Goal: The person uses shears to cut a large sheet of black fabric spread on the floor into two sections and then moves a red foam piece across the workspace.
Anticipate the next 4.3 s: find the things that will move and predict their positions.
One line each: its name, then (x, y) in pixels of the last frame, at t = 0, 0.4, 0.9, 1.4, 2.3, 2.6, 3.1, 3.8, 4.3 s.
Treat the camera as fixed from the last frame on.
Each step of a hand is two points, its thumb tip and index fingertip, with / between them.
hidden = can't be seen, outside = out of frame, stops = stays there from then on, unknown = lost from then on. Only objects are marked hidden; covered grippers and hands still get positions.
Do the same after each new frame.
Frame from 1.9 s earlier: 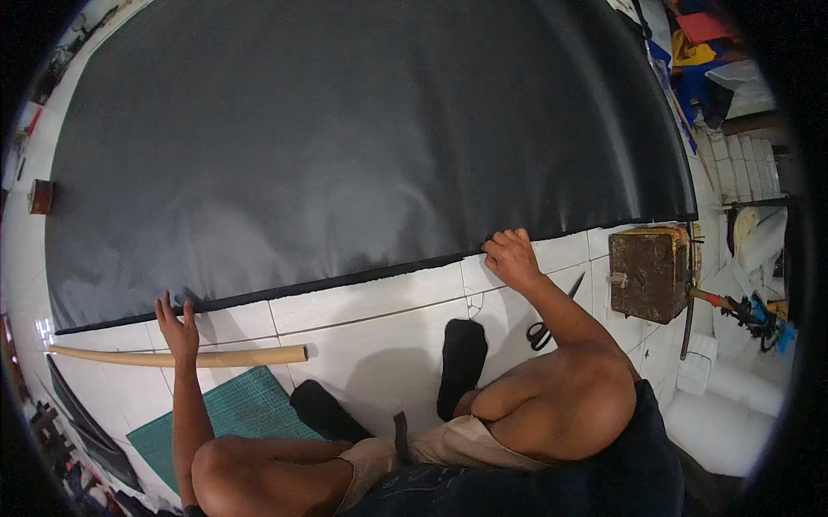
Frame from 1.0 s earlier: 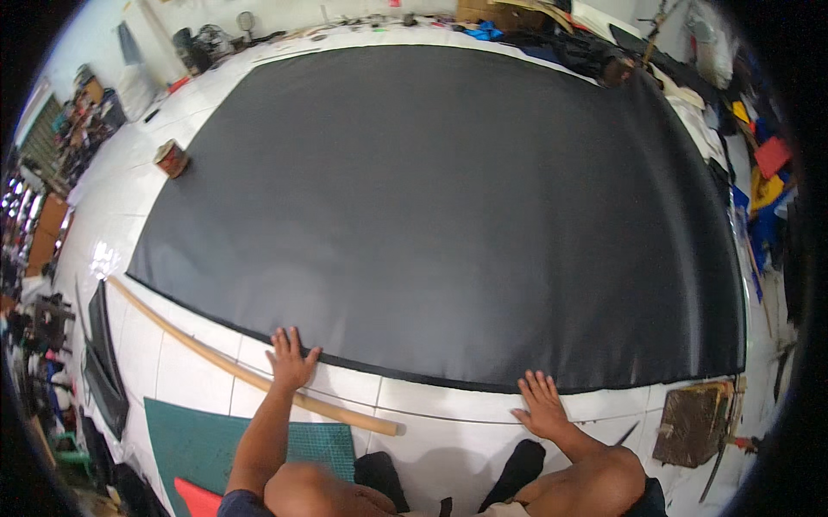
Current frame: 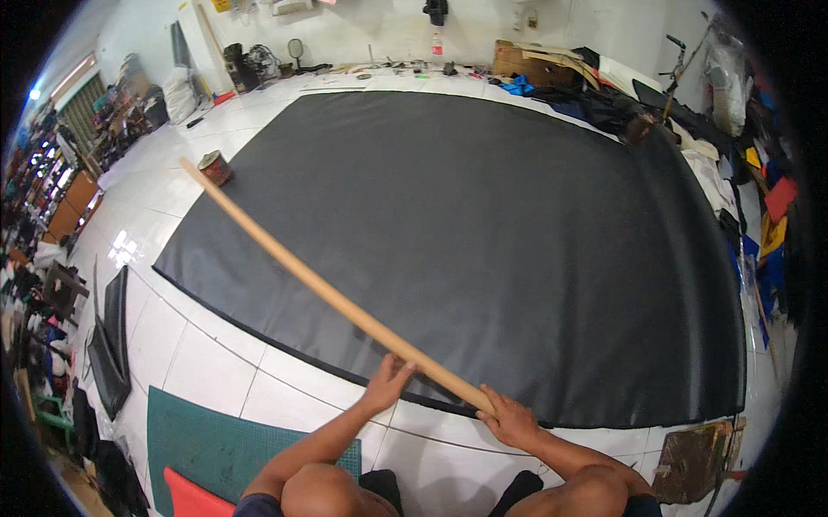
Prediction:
long cardboard tube: (323, 290) (433, 252) (608, 277) (437, 257) (420, 256) (565, 259) (550, 271) (399, 392) (294, 391)
left hand: (408, 365)/(396, 356) (353, 377)/(325, 356) (355, 384)/(324, 363) (343, 385)/(320, 365) (346, 374)/(318, 349) (346, 374)/(320, 349) (328, 386)/(314, 368) (291, 390)/(285, 387) (317, 398)/(290, 388)
right hand: (480, 415)/(486, 386) (535, 381)/(541, 360) (608, 399)/(619, 386) (538, 383)/(544, 358) (535, 371)/(538, 349) (585, 394)/(599, 379) (582, 380)/(593, 360) (518, 432)/(516, 413) (483, 438)/(485, 411)

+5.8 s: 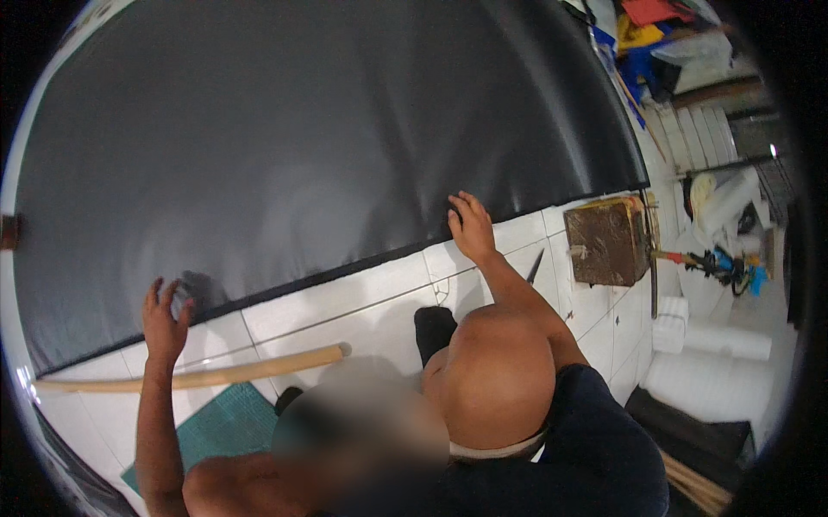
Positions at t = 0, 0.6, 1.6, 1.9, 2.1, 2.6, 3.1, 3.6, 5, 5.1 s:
black-handled shears: (534, 269) (523, 291) (454, 282) (442, 281) (441, 275) (437, 269) (431, 249) (431, 217) (422, 137) (415, 132)
large black fabric sheet: (343, 123) (343, 123) (374, 137) (379, 131) (379, 129) (380, 124) (378, 117) (382, 106) (335, 118) (335, 118)
left hand: (190, 308)/(176, 284) (395, 267)/(395, 252) (397, 261)/(398, 249) (405, 256)/(405, 243) (404, 256)/(405, 244) (403, 254)/(404, 247) (399, 263)/(404, 248) (395, 282)/(400, 251) (397, 290)/(400, 250) (400, 292)/(400, 250)
right hand: (451, 219)/(451, 201) (495, 317)/(508, 317) (449, 322)/(453, 331) (431, 315)/(435, 324) (428, 312)/(435, 322) (423, 312)/(431, 323) (412, 291)/(420, 301) (403, 258)/(408, 274) (375, 175)/(388, 200) (373, 167)/(380, 196)

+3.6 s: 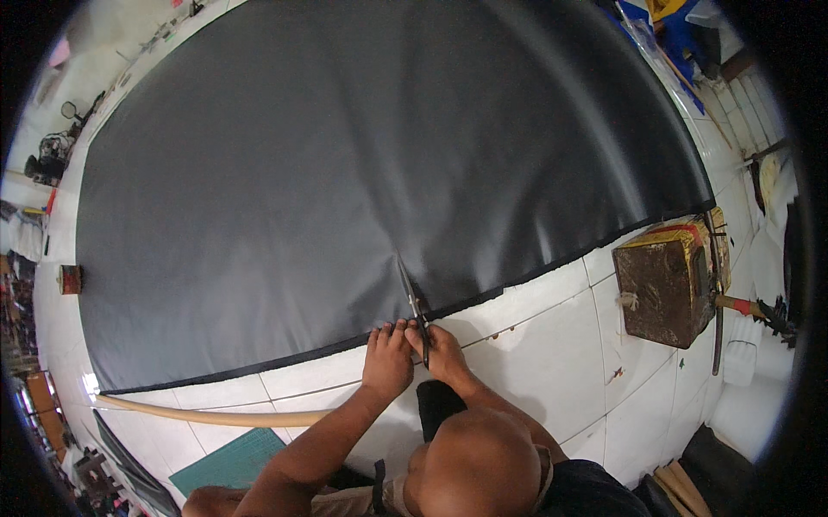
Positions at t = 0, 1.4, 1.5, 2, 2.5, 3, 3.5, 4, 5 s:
black-handled shears: (414, 305) (385, 222) (381, 215) (368, 170) (349, 126) (338, 92) (339, 76) (333, 71) (316, 26)
left hand: (406, 353)/(411, 321) (408, 361)/(411, 320) (411, 363)/(412, 321) (431, 359)/(424, 316) (425, 359)/(425, 322) (427, 365)/(429, 327) (391, 240)/(371, 210) (344, 153)/(321, 134) (351, 175)/(328, 158)
right hand: (408, 333)/(421, 344) (376, 245)/(396, 268) (375, 236)/(391, 262) (367, 201)/(383, 228) (346, 147)/(361, 178) (331, 108)/(347, 129) (333, 97)/(345, 115) (336, 107)/(349, 128) (320, 61)/(333, 75)

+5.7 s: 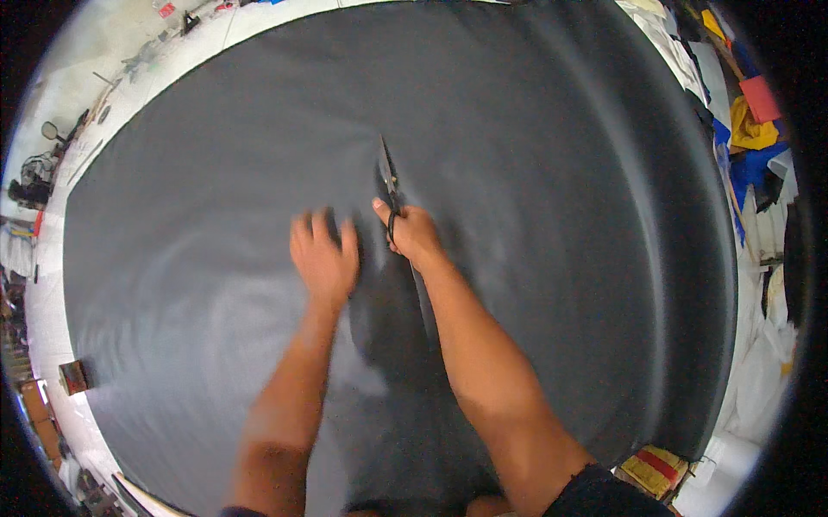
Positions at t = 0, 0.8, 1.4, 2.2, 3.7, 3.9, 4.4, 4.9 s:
black-handled shears: (391, 186) (366, 85) (356, 41) (344, 18) (551, 381) (562, 455) outside outside
left hand: (348, 234)/(324, 221) (356, 208)/(323, 183) unknown
right hand: (373, 202)/(392, 230) (361, 129)/(376, 156) (350, 76)/(366, 94) (337, 33)/(348, 47) (505, 384)/(532, 369) (528, 448)/(542, 437) (518, 510)/(527, 505) (528, 501)/(538, 496)

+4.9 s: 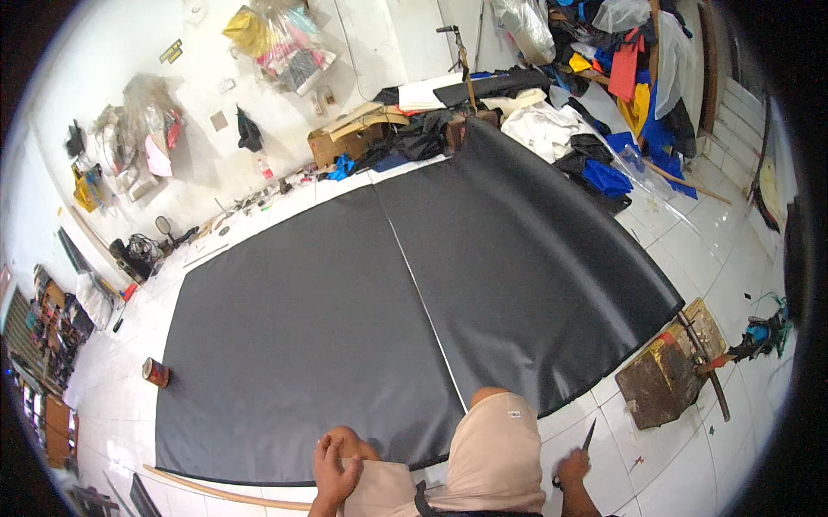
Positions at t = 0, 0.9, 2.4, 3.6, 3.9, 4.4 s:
large black fabric sheet: hidden (520, 211) (426, 127) (192, 221) (161, 248) (141, 264)
left hand: (357, 459)/(339, 443) outside outside (86, 391)/(92, 401) (64, 330)/(66, 331) (98, 325)/(100, 329)
right hand: (560, 462)/(570, 456) (614, 286)/(609, 310) (482, 172)/(493, 182) (167, 302)/(176, 306) (142, 322)/(148, 324) (111, 337)/(112, 340)

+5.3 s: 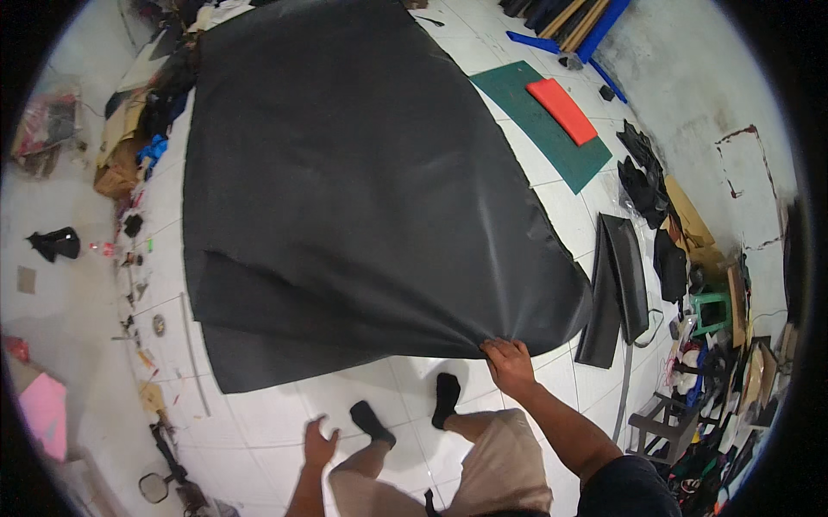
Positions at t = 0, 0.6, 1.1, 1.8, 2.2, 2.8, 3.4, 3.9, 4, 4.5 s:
large black fabric sheet: (362, 187) (394, 216) (376, 211) (336, 241) (331, 238) (383, 230) (404, 241) (412, 241) (414, 242) (419, 240)
rusty red tin can: (412, 330) (412, 330) (412, 330) (412, 330) (409, 329) (418, 382) (413, 390) stops
left hand: (338, 431)/(325, 415) (356, 289)/(359, 263) (353, 305)/(357, 288) (328, 348)/(329, 338) (310, 356)/(307, 343) (291, 360)/(275, 356) (287, 355)/(289, 356) (294, 353)/(297, 360) (293, 356)/(294, 363) (299, 368)/(300, 370)
right hand: (492, 359)/(488, 347) (474, 299)/(471, 290) (490, 297)/(487, 288) (467, 305)/(471, 291) (411, 330)/(418, 318) (417, 389)/(415, 378) (520, 284)/(524, 297) (544, 275)/(550, 281) (539, 280)/(547, 285) (544, 292)/(547, 296)

